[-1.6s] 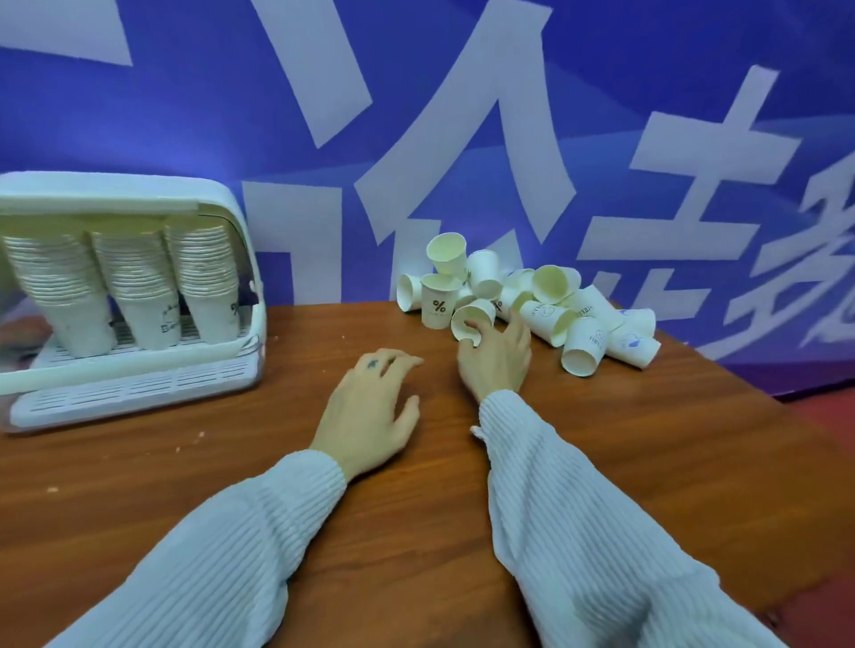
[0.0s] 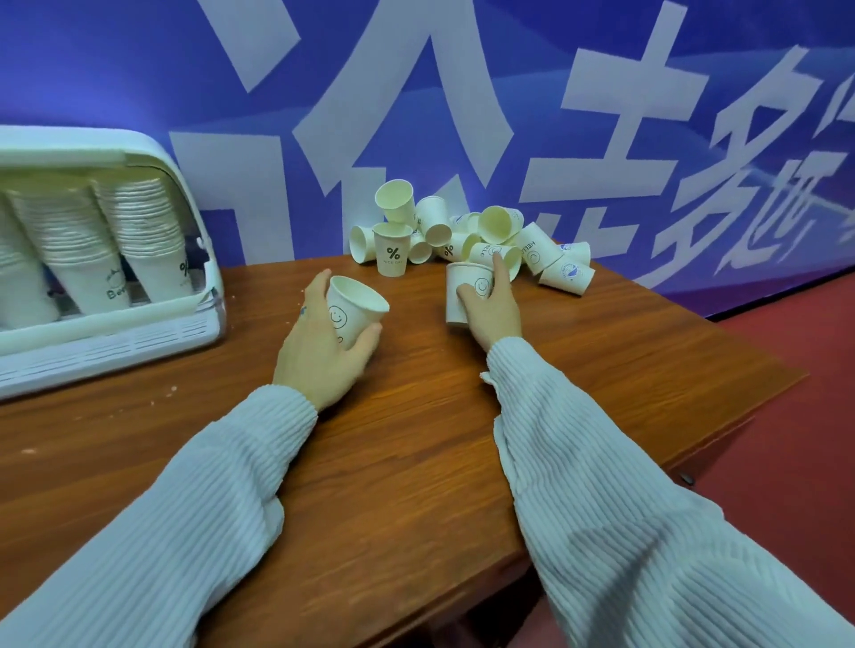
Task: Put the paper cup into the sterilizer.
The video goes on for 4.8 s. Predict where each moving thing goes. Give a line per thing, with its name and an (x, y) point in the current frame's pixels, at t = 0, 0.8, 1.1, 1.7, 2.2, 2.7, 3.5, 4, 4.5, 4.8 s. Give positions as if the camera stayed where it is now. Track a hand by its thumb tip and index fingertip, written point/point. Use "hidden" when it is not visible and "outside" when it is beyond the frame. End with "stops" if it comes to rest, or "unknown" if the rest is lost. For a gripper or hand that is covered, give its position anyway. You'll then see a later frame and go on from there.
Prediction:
white smiley paper cup: (353, 310) outside outside (89, 282) (94, 285) (94, 285) (94, 285) hidden hidden hidden
white smiley paper cup: (468, 293) (69, 283) (72, 308) hidden hidden hidden hidden hidden hidden hidden
white paper cup with percent sign: (391, 249) (391, 249) (391, 249) (391, 249) (370, 246) (303, 312) (292, 308) (22, 251) outside (6, 211)
white paper cup with black lettering: (395, 202) (395, 202) (395, 202) (395, 202) (395, 202) (395, 202) (388, 260) (201, 204) (108, 288) hidden
left hand: (379, 324)/(329, 268) outside outside (109, 267)/(57, 273) (298, 297)/(285, 259) (332, 324)/(262, 255) (316, 313)/(262, 263) (85, 255)/outside outside (57, 222)/outside
right hand: (459, 284)/(490, 250) (67, 314)/(85, 256) (3, 281)/(85, 241) (161, 248)/(184, 237) (349, 247)/(350, 223) (322, 283)/(317, 290) (395, 235)/(386, 233) (221, 179)/(209, 187) (122, 263)/(114, 268) (92, 234)/(116, 239)

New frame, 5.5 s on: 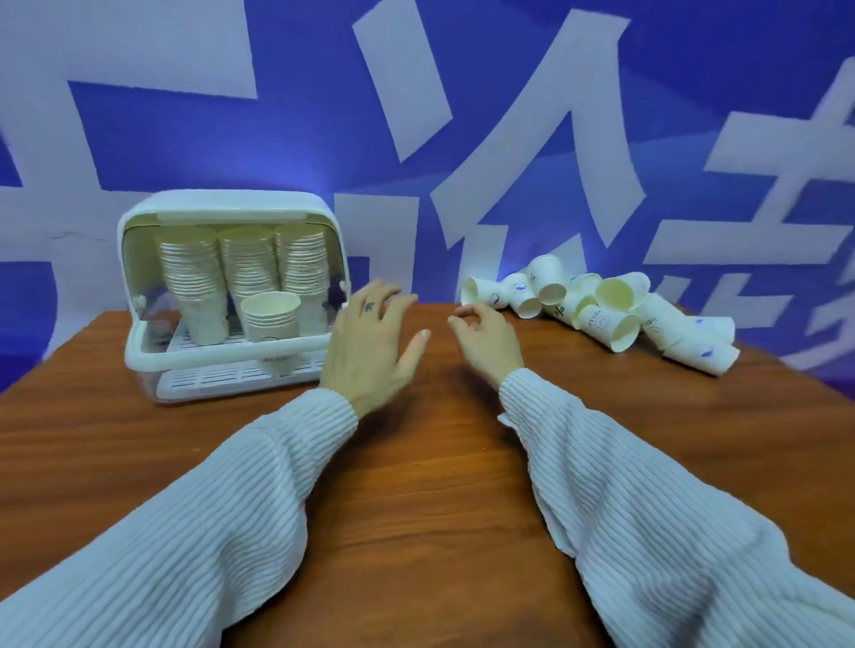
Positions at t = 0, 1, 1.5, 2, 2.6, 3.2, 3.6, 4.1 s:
white smiley HELLO paper cup: (608, 326) (537, 364) (544, 369) (551, 374) (422, 321) (171, 288) (186, 269) (278, 305)
white paper cup with blue logo: (701, 353) (701, 353) (702, 372) (703, 389) (509, 311) (289, 258) (277, 314) hidden
left hand: (423, 332)/(408, 301) (546, 397)/(523, 322) unknown
right hand: (451, 316)/(452, 315) (584, 321)/(570, 362) unknown

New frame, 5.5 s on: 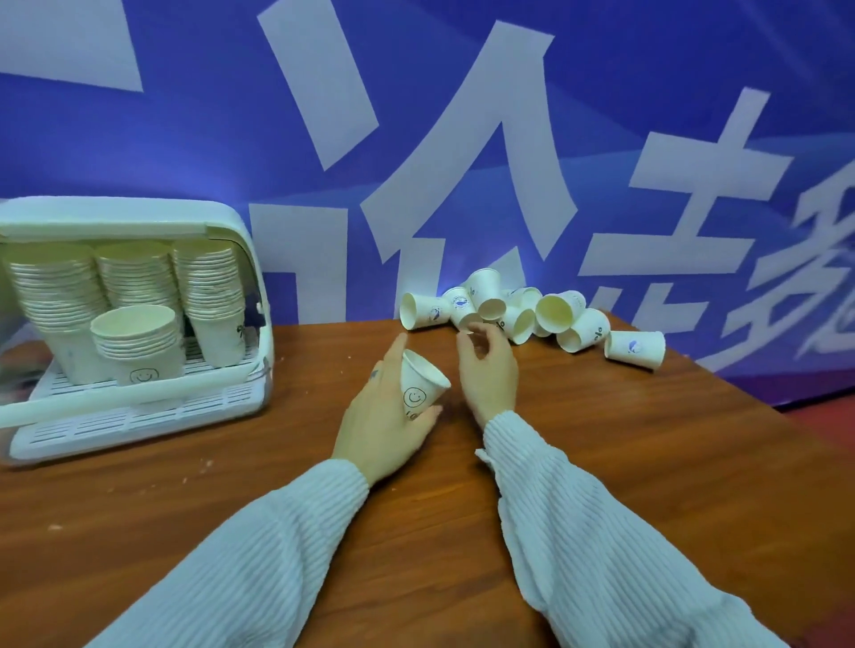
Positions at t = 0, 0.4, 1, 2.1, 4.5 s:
white smiley paper cup: (419, 383) (425, 382) (344, 345) outside (135, 329)
white paper cup with percent sign: (486, 293) (484, 282) (388, 294) (106, 340) hidden
left hand: (441, 406)/(402, 329) (443, 405)/(403, 327) (378, 344)/(312, 298) outside (377, 381)/(370, 343)
right hand: (465, 333)/(465, 325) (476, 281)/(495, 263) (377, 307)/(395, 282) (93, 344)/(67, 277) (395, 326)/(421, 315)

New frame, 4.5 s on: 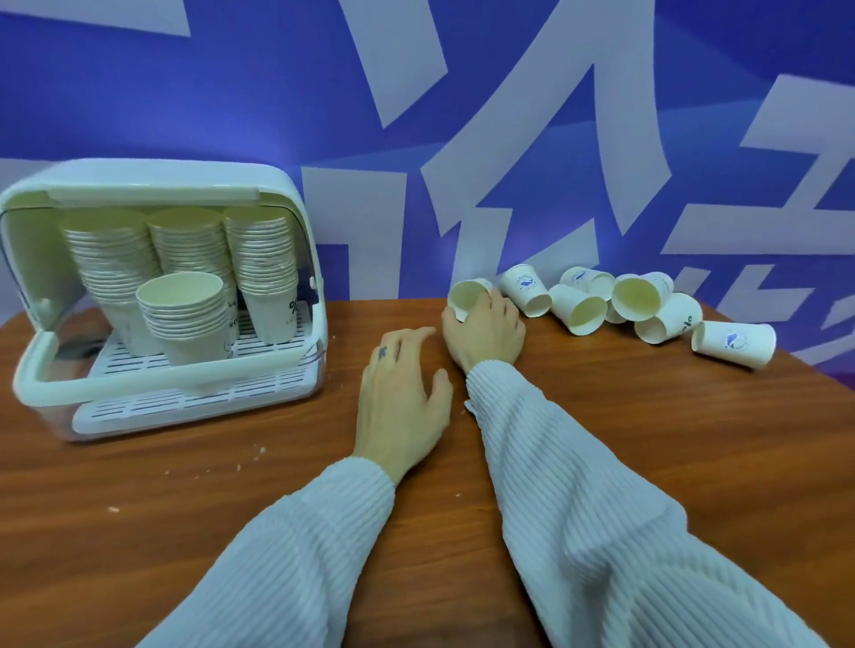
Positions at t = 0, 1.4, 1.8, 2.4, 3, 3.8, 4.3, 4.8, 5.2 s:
white paper cup with blue logo: (470, 299) (412, 354) (355, 356) outside (23, 238) (186, 299) (172, 302) stops
white paper cup with blue logo: (525, 290) (485, 307) (463, 351) (150, 239) (152, 307) hidden hidden hidden hidden
white paper cup with percent sign: (577, 309) (577, 309) (577, 309) (577, 309) (577, 309) (577, 309) (577, 309) (520, 314) (453, 368)
left hand: (438, 372)/(431, 328) (435, 372)/(384, 298) (395, 366)/(315, 286) (42, 299)/outside (95, 246)/outside (171, 276)/(175, 263) (392, 325)/(377, 286) (466, 386)/(455, 334) (460, 388)/(427, 308)
right hand: (454, 306)/(482, 295) (473, 317)/(498, 283) (451, 354)/(478, 316) (152, 245)/(201, 185) (122, 355)/(178, 276) (160, 343)/(222, 239) (426, 317)/(430, 282) (527, 323)/(529, 315) (503, 295)/(498, 289)

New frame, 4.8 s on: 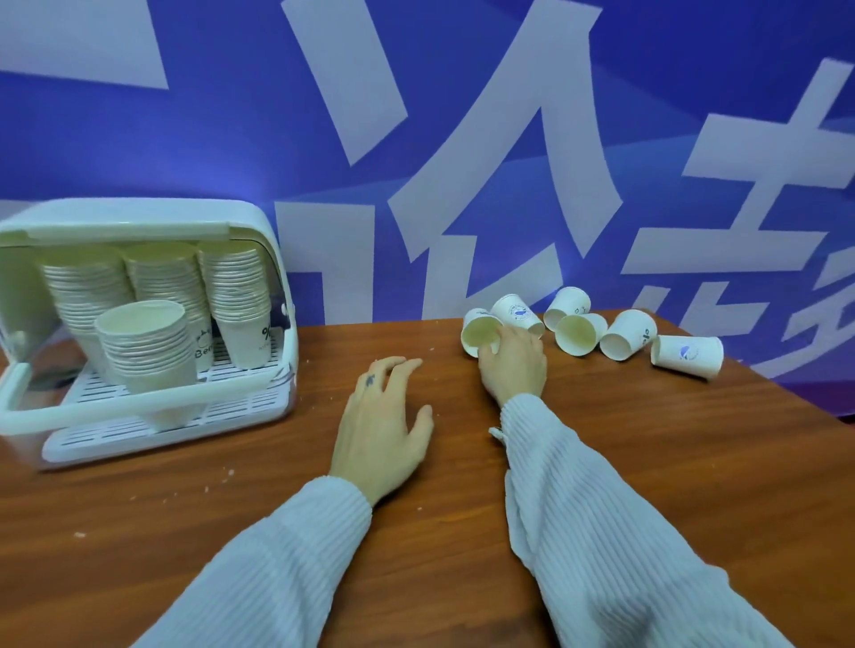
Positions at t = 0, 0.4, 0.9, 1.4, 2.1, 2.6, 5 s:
white paper cup with percent sign: (481, 334) (405, 385) (410, 388) (381, 383) outside outside hidden
white paper cup with blue logo: (518, 317) (518, 317) (502, 318) (469, 353) (121, 259) (125, 342) hidden
white smiley paper cup: (580, 333) (580, 333) (580, 333) (580, 333) hidden hidden (529, 395)
left hand: (429, 403)/(417, 355) (423, 406)/(390, 331) (432, 408)/(394, 330) (416, 376)/(355, 318) (16, 340)/outside (0, 336)/outside (553, 423)/(509, 331)
right hand: (491, 342)/(494, 335) (464, 317)/(461, 311) (494, 340)/(520, 320) (465, 351)/(499, 316) (104, 287)/(150, 210) (85, 373)/(146, 292) (549, 349)/(535, 374)

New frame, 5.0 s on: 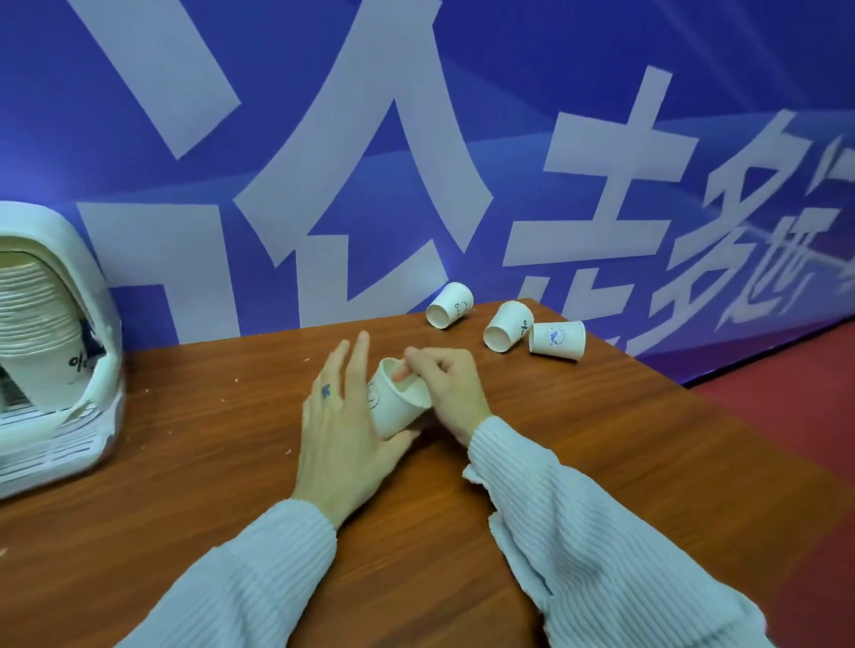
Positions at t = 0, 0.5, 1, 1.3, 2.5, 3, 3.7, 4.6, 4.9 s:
white smiley paper cup: (395, 399) (395, 406) (394, 412) (350, 405) outside outside outside hidden hidden
white paper cup with blue logo: (557, 339) (544, 343) (534, 347) (485, 346) outside hidden hidden hidden hidden
white paper cup with percent sign: (508, 326) (508, 326) (508, 326) (508, 326) (508, 326) (508, 326) (508, 326) (478, 312) (449, 327)

